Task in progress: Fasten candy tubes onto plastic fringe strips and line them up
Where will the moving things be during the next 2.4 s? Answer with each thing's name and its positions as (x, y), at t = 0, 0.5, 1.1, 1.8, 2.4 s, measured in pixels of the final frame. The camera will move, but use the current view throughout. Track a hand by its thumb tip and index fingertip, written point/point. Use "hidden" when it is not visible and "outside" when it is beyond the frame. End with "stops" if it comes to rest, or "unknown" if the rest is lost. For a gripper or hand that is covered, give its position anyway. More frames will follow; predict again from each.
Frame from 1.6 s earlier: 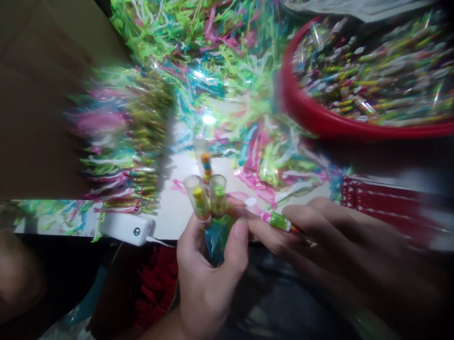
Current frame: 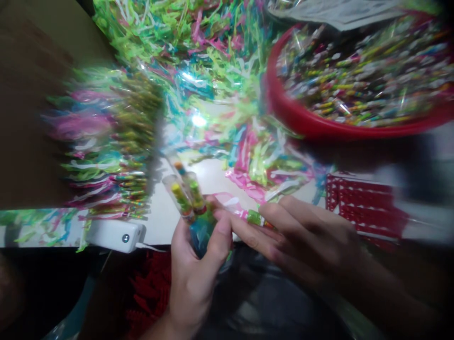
left hand: (221, 210)/(202, 197) (226, 218)/(209, 199) (222, 215)/(209, 198) stops
right hand: (251, 233)/(231, 215) (270, 241)/(230, 214) (268, 235)/(229, 212) (261, 236)/(224, 213) (261, 239)/(228, 220)

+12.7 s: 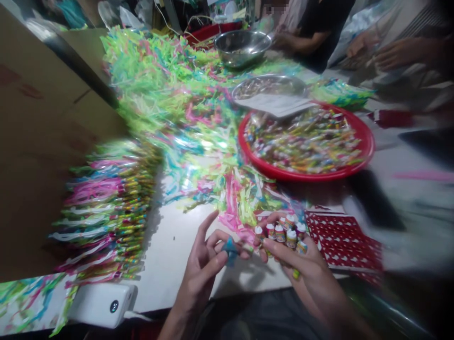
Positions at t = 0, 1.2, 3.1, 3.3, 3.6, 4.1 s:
bunch of white-capped candy tubes: (284, 236) (267, 256) hidden hidden (259, 244) (262, 242)
blue plastic strip: (231, 249) (237, 290) (104, 168) hidden hidden hidden
bunch of colorful plastic strips: hidden hidden hidden hidden (198, 222) (207, 242)
left hand: (227, 250)/(217, 213) (228, 271)/(233, 268) (118, 173)/(124, 159) (196, 206)/(196, 195) (198, 223)/(199, 217) (229, 245)/(230, 238)
right hand: (266, 238)/(269, 225) (246, 257)/(251, 248) unknown

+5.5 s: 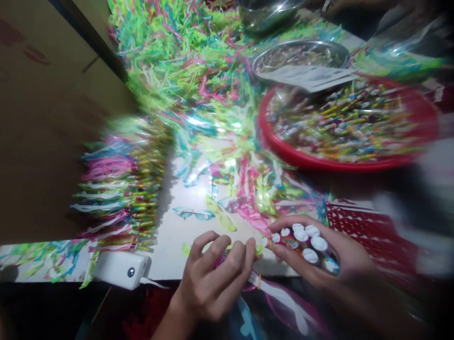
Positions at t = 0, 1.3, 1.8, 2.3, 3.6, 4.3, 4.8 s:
bunch of white-capped candy tubes: (304, 244) hidden (269, 241) (283, 238) (300, 255) (289, 255) (284, 244)
bunch of colorful plastic strips: (252, 283) (63, 173) (101, 214) (150, 267) (198, 252) (175, 284) (149, 204)
pink plastic strip: hidden hidden hidden (150, 227) (208, 236) (222, 237) hidden
left hand: (246, 252)/(255, 245) (79, 167)/(96, 154) unknown

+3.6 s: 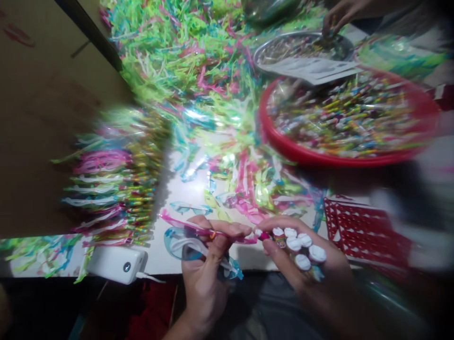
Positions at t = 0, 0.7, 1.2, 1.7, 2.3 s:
bunch of white-capped candy tubes: (299, 249) (288, 250) (283, 239) (278, 230) (296, 244)
bunch of colorful plastic strips: (195, 247) (170, 280) (144, 199) (169, 181) (248, 236)
pink plastic strip: (206, 231) (219, 232) hidden hidden hidden
left hand: (224, 233)/(206, 229) (193, 242)/(174, 231) (139, 194)/(154, 187) (156, 187)/(164, 183) (243, 240)/(250, 230)

